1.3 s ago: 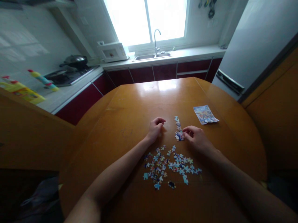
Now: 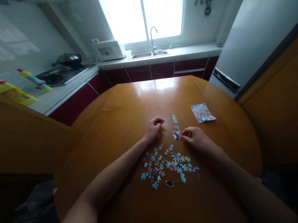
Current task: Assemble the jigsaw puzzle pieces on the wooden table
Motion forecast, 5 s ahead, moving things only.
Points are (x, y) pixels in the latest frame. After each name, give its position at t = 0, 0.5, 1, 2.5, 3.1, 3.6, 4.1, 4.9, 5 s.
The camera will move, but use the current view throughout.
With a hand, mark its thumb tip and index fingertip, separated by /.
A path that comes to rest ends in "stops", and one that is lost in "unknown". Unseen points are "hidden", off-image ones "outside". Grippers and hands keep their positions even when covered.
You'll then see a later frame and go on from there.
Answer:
small multicolored jigsaw piece: hidden hidden hidden (172, 154) (176, 139) (175, 137) (174, 134) (173, 128) (173, 128)
left hand: (160, 126)/(164, 123) (160, 126)/(164, 123) (160, 126)/(164, 123) (161, 126)/(165, 123) (164, 127)/(168, 125) (176, 140)/(175, 141) (174, 135)/(172, 137) (173, 130)/(174, 130) (173, 129)/(173, 130)
right hand: (183, 137)/(182, 138) (183, 145)/(181, 148) (180, 148)/(178, 151) (175, 158)/(174, 156) (176, 143)/(175, 139) (175, 142)/(174, 133) (175, 139)/(174, 132) (181, 131)/(179, 130) (182, 131)/(180, 132)

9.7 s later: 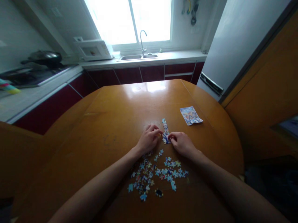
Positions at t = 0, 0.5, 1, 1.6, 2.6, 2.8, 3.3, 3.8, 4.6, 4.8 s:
left hand: (157, 135)/(163, 135) (157, 135)/(164, 135) (157, 135)/(164, 135) (156, 135)/(163, 135) (157, 135)/(164, 136) (156, 135)/(164, 136) (154, 134)/(161, 133) (157, 135)/(163, 136) (152, 133)/(160, 129) (153, 133)/(160, 132)
right hand: (171, 138)/(167, 140) (170, 136)/(166, 135) (169, 136)/(165, 136) (170, 135)/(165, 133) (170, 136)/(166, 135) (170, 135)/(166, 135) (177, 130)/(172, 130) (172, 135)/(168, 135) (175, 131)/(171, 132) (175, 131)/(171, 132)

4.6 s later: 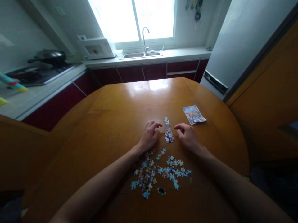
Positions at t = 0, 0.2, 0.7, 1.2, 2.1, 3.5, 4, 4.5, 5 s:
small purple patterned jigsaw piece: hidden hidden hidden hidden (153, 159) (172, 135) (173, 135) (173, 136) (170, 137)
right hand: (178, 130)/(174, 130) (178, 130)/(174, 131) (178, 131)/(174, 132) (171, 138)/(167, 138) (154, 161)/(153, 164) (173, 135)/(170, 135) (174, 135)/(172, 135) (173, 136)/(171, 136) (171, 139)/(168, 139)

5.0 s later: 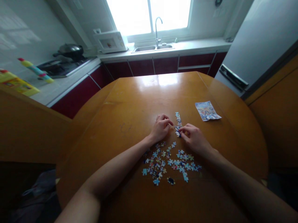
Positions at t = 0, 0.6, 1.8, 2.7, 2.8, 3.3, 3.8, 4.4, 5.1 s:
right hand: (181, 132)/(178, 133) (181, 133)/(178, 133) (186, 129)/(184, 129) (186, 130)/(184, 131) (186, 130)/(184, 131) (183, 147)/(183, 149) (185, 150)/(184, 153) (183, 148)/(182, 151) (168, 169)/(168, 171)

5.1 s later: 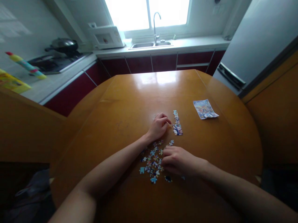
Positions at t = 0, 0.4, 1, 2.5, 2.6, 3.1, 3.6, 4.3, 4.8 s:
small pale blue jigsaw piece: hidden hidden (161, 156) (174, 126) (171, 123) (170, 115) (173, 119) stops
left hand: (166, 123)/(171, 125) (166, 123)/(171, 125) (166, 123)/(171, 125) (174, 127)/(174, 125) (171, 123)/(171, 122) (168, 117)/(168, 115) (173, 120)/(171, 119) (173, 121)/(172, 121) (172, 120)/(175, 120)
right hand: (165, 167)/(166, 169) (164, 169)/(167, 169) (165, 168)/(166, 170) (183, 124)/(181, 124) (185, 123)/(183, 122) (188, 122)/(184, 121) (186, 121)/(183, 121) (182, 124)/(177, 123) (182, 124)/(177, 123)

